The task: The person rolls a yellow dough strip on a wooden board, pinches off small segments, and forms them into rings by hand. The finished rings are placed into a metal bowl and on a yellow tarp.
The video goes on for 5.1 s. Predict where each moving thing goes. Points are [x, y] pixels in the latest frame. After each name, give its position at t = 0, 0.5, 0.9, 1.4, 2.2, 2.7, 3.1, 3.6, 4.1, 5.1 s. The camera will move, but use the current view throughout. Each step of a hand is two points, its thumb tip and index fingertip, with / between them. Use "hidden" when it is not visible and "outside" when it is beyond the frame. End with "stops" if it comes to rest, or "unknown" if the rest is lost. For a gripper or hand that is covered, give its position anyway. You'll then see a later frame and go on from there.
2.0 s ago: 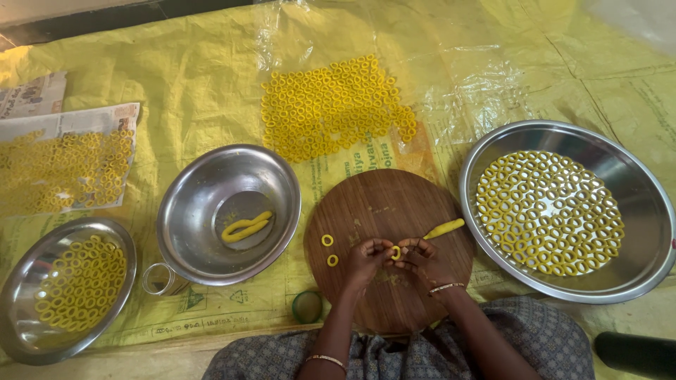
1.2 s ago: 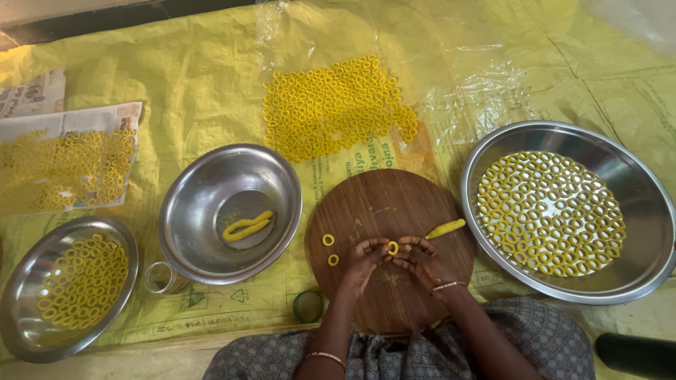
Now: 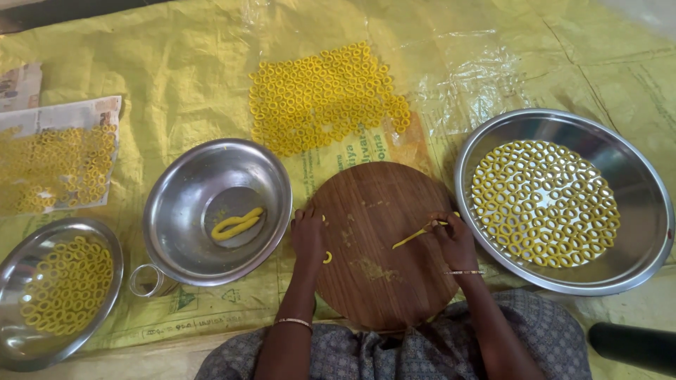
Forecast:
yellow dough strip: [427, 228] [426, 224] [420, 228] [403, 242] [398, 232] [382, 233] [403, 231] [406, 237] [411, 236] [419, 232]
left hand: [323, 222]/[322, 213] [399, 246]/[394, 236] [388, 246]/[387, 238] [370, 258]/[366, 252] [344, 249]/[344, 240] [350, 244]/[347, 238] [355, 247]/[355, 238] [358, 246]/[356, 241] [360, 254]/[361, 245] [389, 237]/[389, 240]
right hand: [434, 223]/[431, 216] [441, 229]/[432, 211] [436, 229]/[429, 217] [421, 245]/[410, 225] [387, 258]/[384, 229] [383, 241]/[383, 213] [388, 257]/[390, 227] [394, 270]/[397, 239] [405, 265]/[403, 240] [397, 257]/[397, 248]

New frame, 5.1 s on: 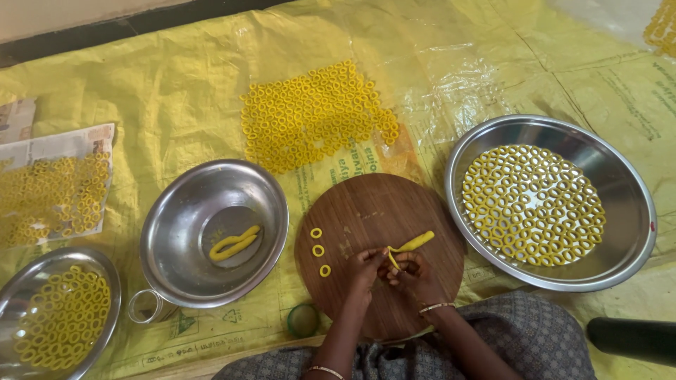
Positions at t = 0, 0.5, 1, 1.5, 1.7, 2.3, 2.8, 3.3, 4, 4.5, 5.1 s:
yellow dough ring: hidden hidden [394, 255] [390, 257] [391, 256] hidden hidden [367, 251] [382, 256] stops
left hand: [386, 249]/[386, 252] [390, 248]/[387, 250] [389, 248]/[388, 248] [386, 248]/[389, 247] [389, 250]/[390, 249] [387, 253]/[387, 237] [382, 259]/[384, 246] [361, 243]/[363, 242] [378, 248]/[382, 249] stops
right hand: [395, 268]/[394, 259] [409, 256]/[404, 250] [405, 254]/[401, 250] [399, 257]/[396, 251] [398, 254]/[395, 247] [401, 257]/[397, 240] [397, 258]/[391, 239] [392, 258]/[384, 245] [389, 250]/[387, 247] [395, 248]/[392, 243] [395, 248]/[391, 244]

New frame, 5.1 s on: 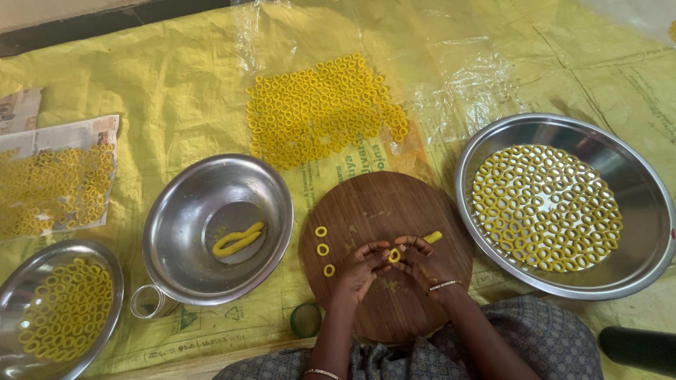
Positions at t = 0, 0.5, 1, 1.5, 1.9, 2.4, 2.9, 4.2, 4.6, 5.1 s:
yellow dough strip: [432, 237] [432, 237] [408, 248] [408, 248] [407, 248] [411, 245] [395, 264] [372, 252] [397, 257] [405, 248]
yellow dough ring: [394, 255] [393, 256] [340, 217] [324, 217] [320, 217] stops
left hand: [388, 251]/[388, 246] [388, 251]/[388, 247] [333, 216]/[334, 208] [318, 214]/[321, 213] [311, 215]/[315, 214] [312, 227]/[311, 216] [328, 258]/[325, 250] [339, 251]/[336, 239] stops
right hand: [402, 247]/[398, 243] [401, 248]/[398, 245] [415, 234]/[410, 230] [417, 234]/[411, 228] [416, 232]/[411, 227] [420, 249]/[416, 230] [402, 273]/[401, 255] [372, 255]/[370, 225] [387, 298]/[384, 263] [389, 285]/[388, 251]

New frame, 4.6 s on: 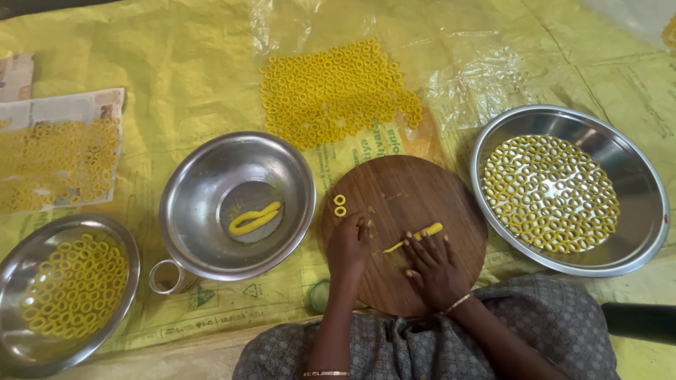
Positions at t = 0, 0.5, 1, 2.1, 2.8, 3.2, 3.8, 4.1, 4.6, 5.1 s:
yellow dough strip: [419, 234] [425, 227] [408, 223] [408, 225] [426, 232] [419, 223] [428, 225] stops
left hand: [367, 224]/[363, 215] [367, 225]/[362, 215] [367, 227]/[365, 219] [369, 229]/[366, 221] [373, 226]/[368, 220] [371, 229]/[367, 221] [392, 239]/[392, 232] [409, 235]/[404, 237] [405, 228]/[400, 232] [405, 227]/[404, 228]
right hand: [407, 273]/[405, 241] [406, 263]/[406, 231] [396, 233]/[398, 203] [398, 233]/[403, 204] [415, 265]/[417, 235] [406, 244]/[409, 215] [436, 244]/[430, 234] [411, 254]/[416, 244] [423, 244]/[417, 237] [423, 239]/[421, 234]

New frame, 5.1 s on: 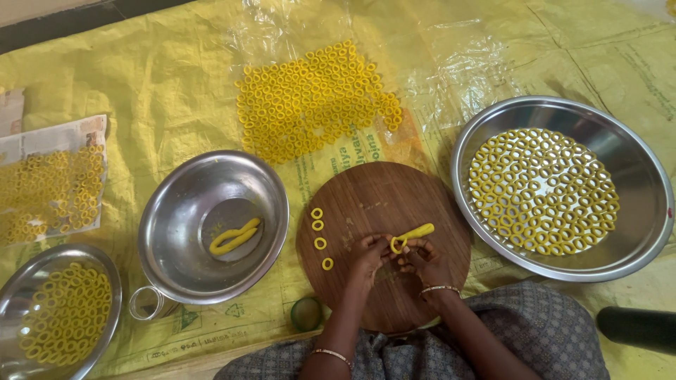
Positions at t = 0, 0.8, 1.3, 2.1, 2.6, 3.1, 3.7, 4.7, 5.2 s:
yellow dough ring: [397, 246] [396, 247] [394, 247] [385, 246] [380, 245] [389, 252] [390, 247] stops
left hand: [389, 236]/[390, 237] [393, 239]/[393, 239] [392, 240]/[387, 232] [376, 257]/[381, 244] [373, 241]/[374, 238] [386, 246]/[385, 246] [383, 244]/[382, 236] stops
right hand: [408, 249]/[406, 243] [404, 248]/[400, 241] [402, 249]/[395, 235] [396, 254]/[396, 248] [395, 251]/[395, 240] [395, 247]/[393, 241] [399, 243]/[396, 232] stops

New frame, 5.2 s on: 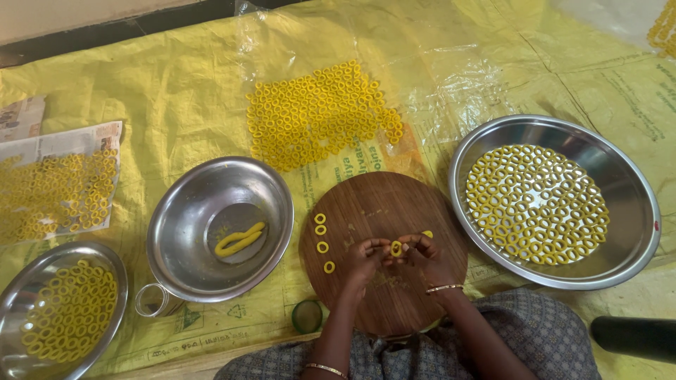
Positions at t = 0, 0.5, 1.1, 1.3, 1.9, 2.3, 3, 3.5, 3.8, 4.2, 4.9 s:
yellow dough strip: [427, 234] [427, 234] [427, 234] [427, 234] [427, 234] [427, 234] [427, 234] [427, 234] [427, 234] [427, 234] [403, 239]
yellow dough ring: [396, 249] [394, 249] [397, 245] [394, 245] [392, 246] [392, 246] [394, 247] [323, 198] [319, 201] [319, 203] [304, 207]
left hand: [387, 245]/[389, 243] [390, 245]/[387, 237] [388, 243]/[389, 235] [390, 245]/[390, 235] [388, 245]/[389, 241] [389, 245]/[387, 237] [389, 248]/[383, 235] [302, 218]/[304, 209] [298, 216]/[301, 208] [297, 215]/[301, 207] [318, 219]/[322, 213]
right hand: [405, 246]/[400, 241] [405, 244]/[397, 242] [404, 246]/[401, 236] [404, 247]/[399, 236] [402, 250]/[400, 238] [407, 244]/[404, 238] [402, 247]/[401, 242] [331, 197]/[332, 191] [329, 199]/[332, 194] [335, 199]/[334, 193] [403, 241]/[396, 229]

